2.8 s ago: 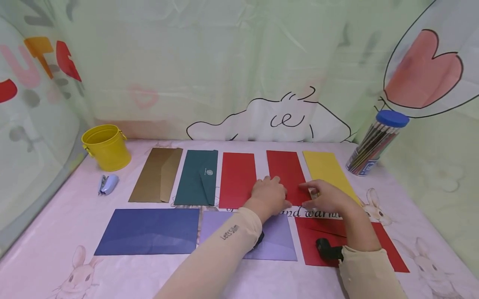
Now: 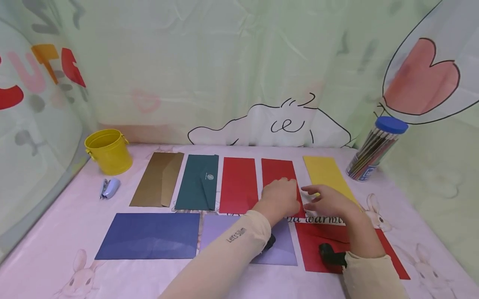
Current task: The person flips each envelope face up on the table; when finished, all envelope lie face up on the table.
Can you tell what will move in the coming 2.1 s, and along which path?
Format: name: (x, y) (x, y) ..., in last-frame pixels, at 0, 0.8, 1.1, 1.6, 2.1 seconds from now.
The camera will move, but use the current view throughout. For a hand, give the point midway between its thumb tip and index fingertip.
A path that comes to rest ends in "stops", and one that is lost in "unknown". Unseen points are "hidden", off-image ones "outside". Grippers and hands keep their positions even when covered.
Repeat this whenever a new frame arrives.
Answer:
yellow envelope: (329, 180) (329, 180) (323, 182) (320, 164) (329, 178)
left hand: (306, 199) (340, 210) (339, 213) (352, 187) (339, 187)
right hand: (314, 199) (351, 203) (352, 203) (360, 182) (347, 193)

